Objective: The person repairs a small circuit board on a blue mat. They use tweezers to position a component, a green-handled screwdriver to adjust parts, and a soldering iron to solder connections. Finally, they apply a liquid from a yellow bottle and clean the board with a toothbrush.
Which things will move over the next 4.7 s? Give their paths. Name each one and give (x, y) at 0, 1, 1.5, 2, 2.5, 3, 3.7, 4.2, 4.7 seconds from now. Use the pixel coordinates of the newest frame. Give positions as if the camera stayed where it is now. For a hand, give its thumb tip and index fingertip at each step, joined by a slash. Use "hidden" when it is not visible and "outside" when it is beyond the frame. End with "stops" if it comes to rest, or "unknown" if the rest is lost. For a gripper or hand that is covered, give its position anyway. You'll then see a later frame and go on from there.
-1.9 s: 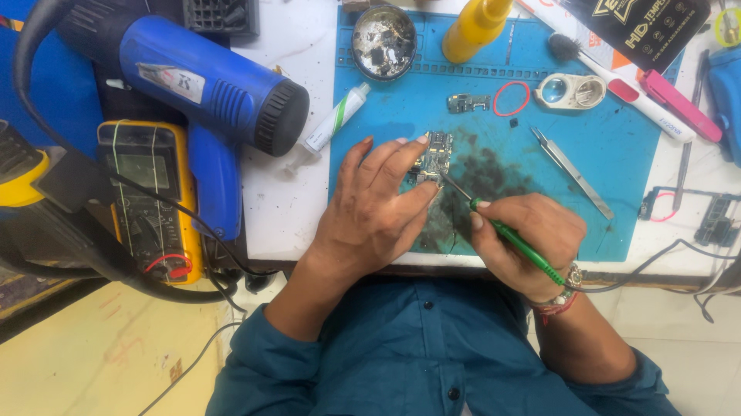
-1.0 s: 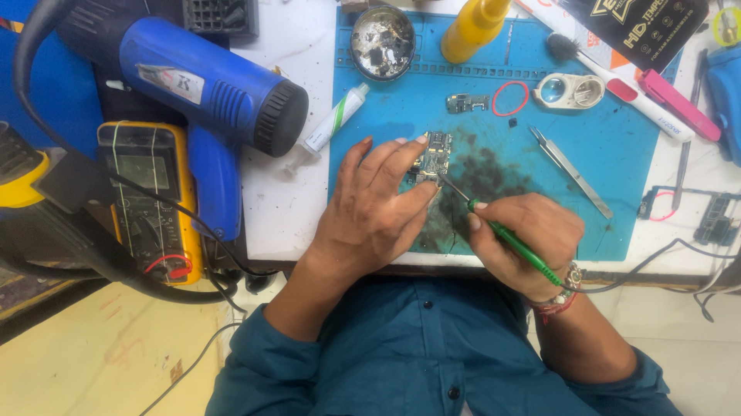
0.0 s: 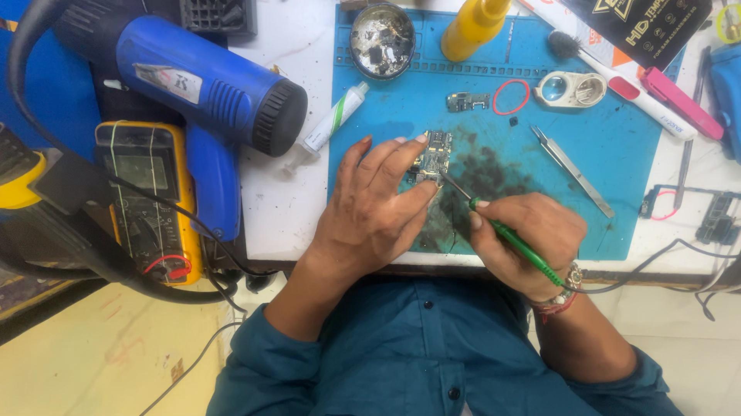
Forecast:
small phone circuit board: (434, 158) (434, 159) (434, 158) (434, 158) (435, 158) (433, 160) (445, 173) stops
green-handled soldering iron: (509, 235) (513, 233) (512, 233) (513, 235) (515, 238) (530, 230) (529, 234) (510, 233) (509, 234)
left hand: (424, 205)/(429, 184) (424, 206)/(429, 184) (425, 206)/(430, 184) (425, 205)/(430, 183) (425, 205)/(430, 184) (438, 200)/(411, 164) (421, 210)/(427, 165) (420, 207)/(414, 178) (421, 207)/(415, 180)
right hand: (479, 212)/(488, 208) (480, 209)/(491, 206) (482, 211)/(491, 207) (482, 211)/(492, 208) (483, 212)/(491, 209) (500, 207)/(517, 202) (499, 215)/(508, 208) (479, 220)/(487, 210) (477, 219)/(485, 211)

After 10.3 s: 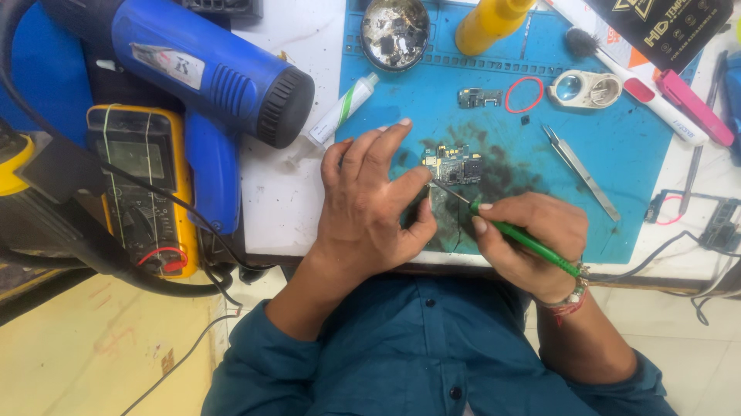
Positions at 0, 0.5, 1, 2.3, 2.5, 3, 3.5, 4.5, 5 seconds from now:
green-handled soldering iron: (513, 231) (515, 233) (516, 233) (517, 233) (517, 233) (515, 232) (519, 233) (614, 135) (640, 136)
white folding magnifier loupe: (586, 89) (586, 89) (586, 89) (586, 89) (586, 89) (586, 89) (586, 89) (569, 103) (592, 89)
left hand: (426, 204)/(423, 176) (426, 204)/(423, 176) (427, 203)/(422, 177) (426, 202)/(423, 175) (427, 203)/(422, 176) (426, 203)/(423, 176) (425, 203)/(423, 177) outside outside
right hand: (479, 217)/(490, 207) (483, 216)/(492, 207) (483, 218)/(493, 209) (484, 217)/(493, 210) (484, 217)/(494, 208) (482, 217)/(492, 209) (488, 216)/(497, 209) (597, 132)/(623, 94) (598, 124)/(629, 101)

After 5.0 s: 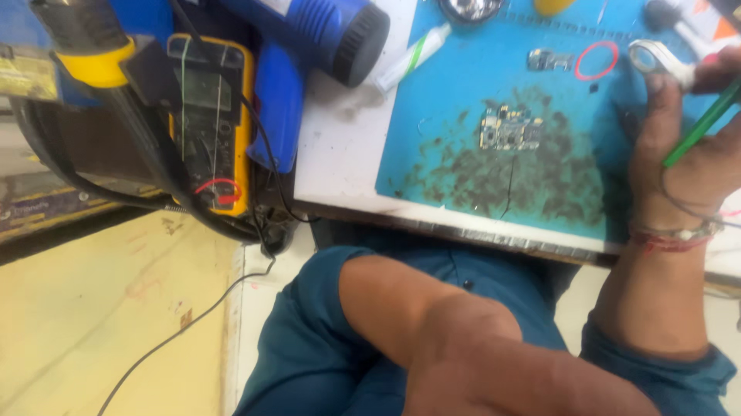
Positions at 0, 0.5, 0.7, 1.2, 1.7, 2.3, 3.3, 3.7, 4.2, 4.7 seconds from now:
green-handled soldering iron: (709, 118) (578, 266) (541, 253) (603, 186) (592, 201) (578, 205) (573, 202) (571, 202) (584, 202) (599, 164)
white folding magnifier loupe: (662, 64) (511, 218) (482, 212) (470, 164) (483, 160) stops
left hand: (560, 402)/(609, 395) (489, 240)/(517, 233) (482, 233)/(495, 196) (471, 191)/(466, 144) (477, 180)/(482, 141) (478, 179)/(481, 142) (480, 181)/(481, 146) stops
right hand: (662, 106)/(700, 80) (508, 258)/(554, 264) (484, 256)/(528, 253) (577, 209)/(605, 167) (569, 184)/(570, 177) (551, 188)/(558, 182) (546, 186)/(554, 180) (545, 185)/(553, 180) (559, 185)/(566, 181) (587, 148)/(593, 144)

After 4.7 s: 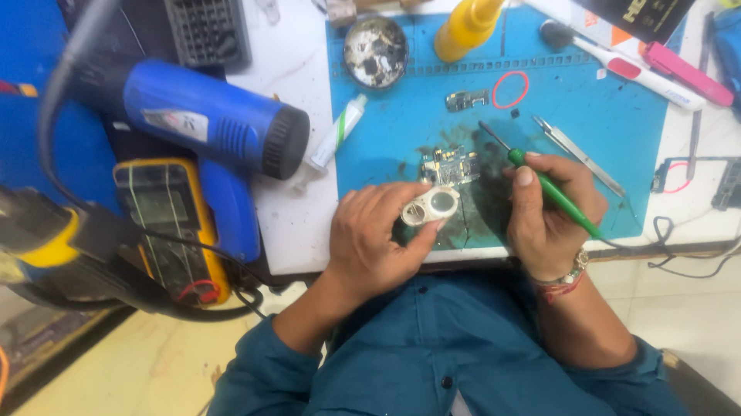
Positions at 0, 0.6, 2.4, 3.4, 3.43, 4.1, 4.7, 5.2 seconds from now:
green-handled soldering iron: (542, 183) (551, 220) hidden hidden hidden hidden hidden hidden
white folding magnifier loupe: (431, 206) (429, 206) (422, 197) (400, 118) stops
metal tweezers: (579, 156) (579, 156) (579, 156) (570, 163) (568, 169) (524, 205) (517, 194) (514, 194)
white and green flux syringe: (337, 133) (337, 133) (337, 133) (348, 146) (350, 145) (401, 213) (405, 207) (407, 208)
left hand: (436, 223)/(425, 188) (435, 229)/(426, 196) (427, 218)/(414, 185) (360, 182)/(335, 146) (359, 182)/(334, 146) (410, 224)/(407, 197) (412, 216)/(409, 190) (411, 217)/(412, 192)
right hand: (527, 170)/(533, 164) (539, 199)/(536, 196) outside (576, 168)/(634, 136) (565, 170)/(624, 138) (494, 197)/(493, 173) (485, 195)/(480, 172) (487, 196)/(479, 175)

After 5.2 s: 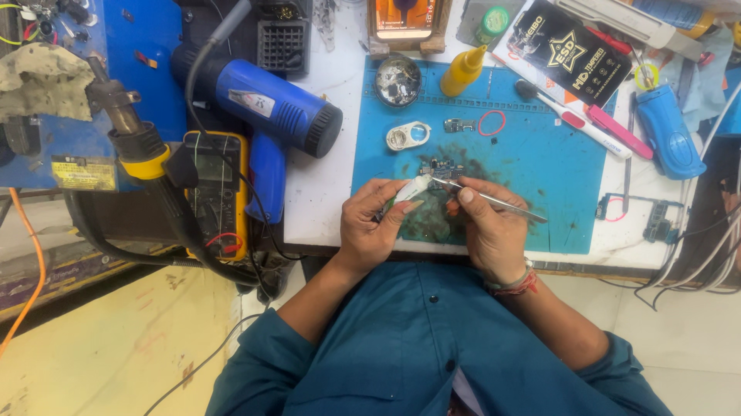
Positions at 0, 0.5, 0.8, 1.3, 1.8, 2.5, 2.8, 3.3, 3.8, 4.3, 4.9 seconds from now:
metal tweezers: (489, 198) (508, 200) (495, 204) (477, 216) (475, 216) (475, 220) (473, 220) (474, 217) (465, 217) (462, 222) (458, 221)
white and green flux syringe: (406, 193) (365, 152) (352, 157) stops
left hand: (408, 202)/(411, 183) (364, 174)/(356, 145) (410, 205)/(405, 179) (421, 207)/(418, 183) (419, 205)/(417, 183) stops
right hand: (467, 195)/(463, 181) (486, 192)/(483, 177) (468, 196)/(470, 179) (450, 203)/(451, 192) (447, 203)/(449, 193) (446, 206)/(447, 195) (445, 207)/(446, 197) (451, 204)/(453, 191) (447, 206)/(446, 195) (446, 213)/(442, 198) (444, 211)/(441, 198)

